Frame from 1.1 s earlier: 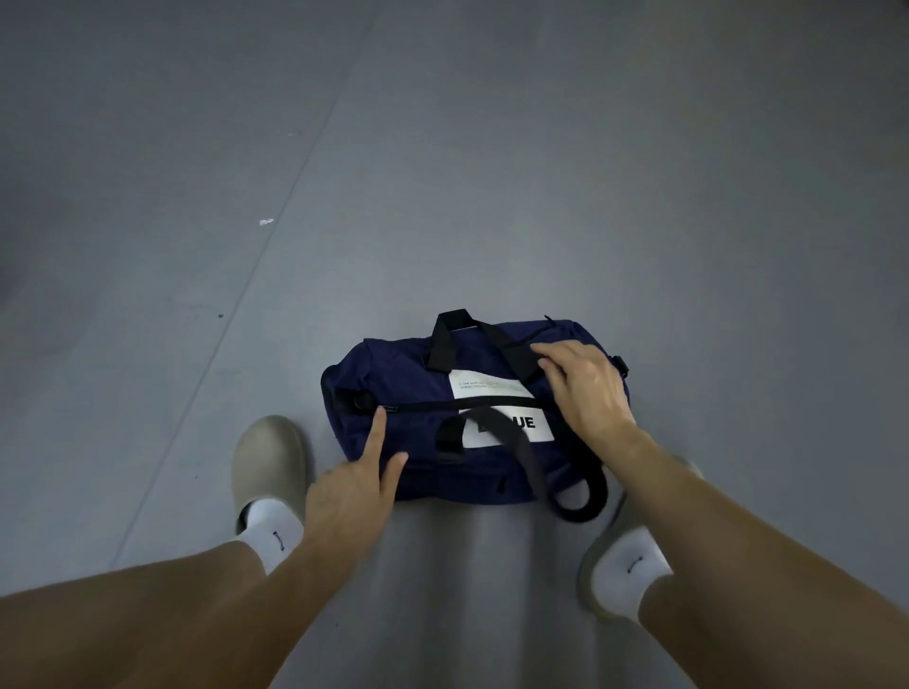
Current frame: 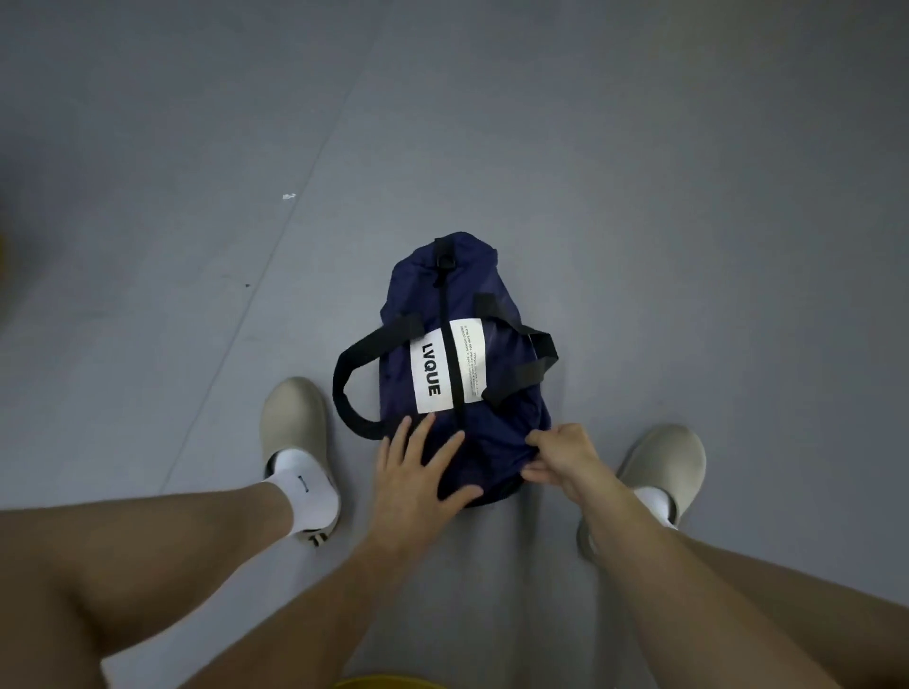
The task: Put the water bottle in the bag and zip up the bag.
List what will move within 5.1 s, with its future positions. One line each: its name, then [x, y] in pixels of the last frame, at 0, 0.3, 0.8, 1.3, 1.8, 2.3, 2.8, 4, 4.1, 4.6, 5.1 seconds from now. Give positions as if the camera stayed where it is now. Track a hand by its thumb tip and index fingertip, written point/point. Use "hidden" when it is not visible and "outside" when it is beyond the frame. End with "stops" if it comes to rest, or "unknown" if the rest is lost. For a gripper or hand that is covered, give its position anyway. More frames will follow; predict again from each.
navy duffel bag with white label: [460, 367] [456, 369] [459, 363] [461, 364] [465, 362] [463, 363] [463, 365] [461, 359] [460, 359] [458, 372] [480, 391]
left hand: [476, 482]/[459, 438] [448, 465]/[439, 451] [431, 410]/[423, 406] [424, 488]/[437, 426] [434, 443]/[441, 415] [416, 445]/[439, 423] [414, 465]/[440, 425] [494, 459]/[491, 438] [494, 464]/[493, 448] [448, 480]/[457, 460] [332, 408]/[355, 392]
right hand: [528, 443]/[530, 447] [526, 425]/[528, 440] [471, 455]/[487, 397] [496, 481]/[494, 434] [435, 475]/[452, 462] [445, 474]/[444, 472] [490, 462]/[490, 467] [497, 301]/[493, 276] [472, 284]/[462, 250] [518, 297]/[505, 257] [614, 417]/[622, 406]

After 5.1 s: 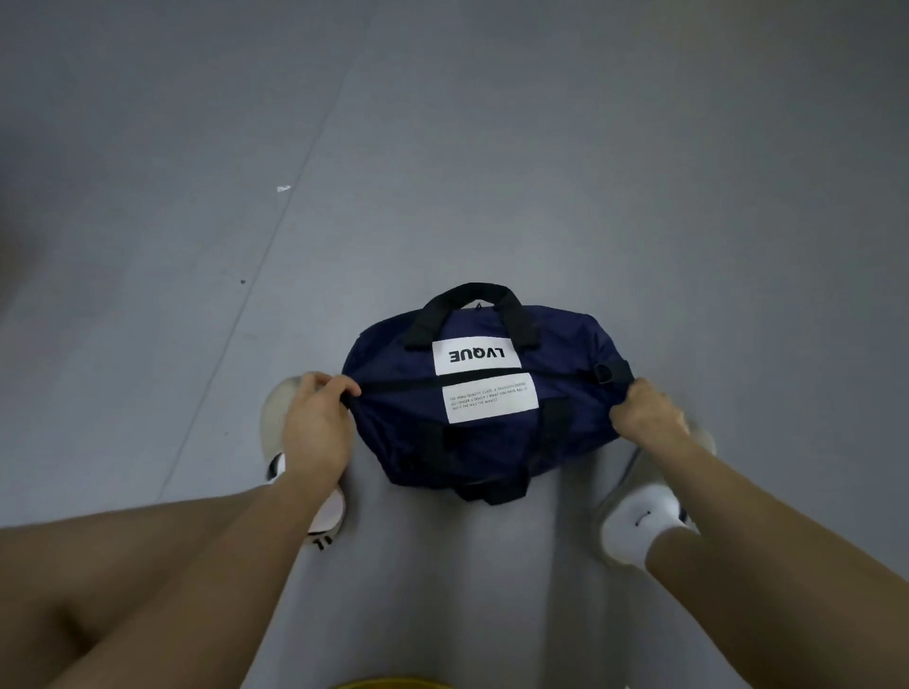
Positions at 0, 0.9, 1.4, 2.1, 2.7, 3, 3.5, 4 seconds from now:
left hand: [333, 411]/[356, 394] [385, 453]/[398, 436] [387, 450]/[398, 438] [398, 453]/[404, 440] [391, 450]/[404, 435] [384, 448]/[396, 433] stops
right hand: [624, 415]/[632, 403] [417, 478]/[429, 452] [400, 459]/[417, 453] [405, 460]/[417, 454] [448, 447]/[450, 452] [502, 443]/[509, 451] [511, 460]/[517, 461] [519, 444]/[528, 428]

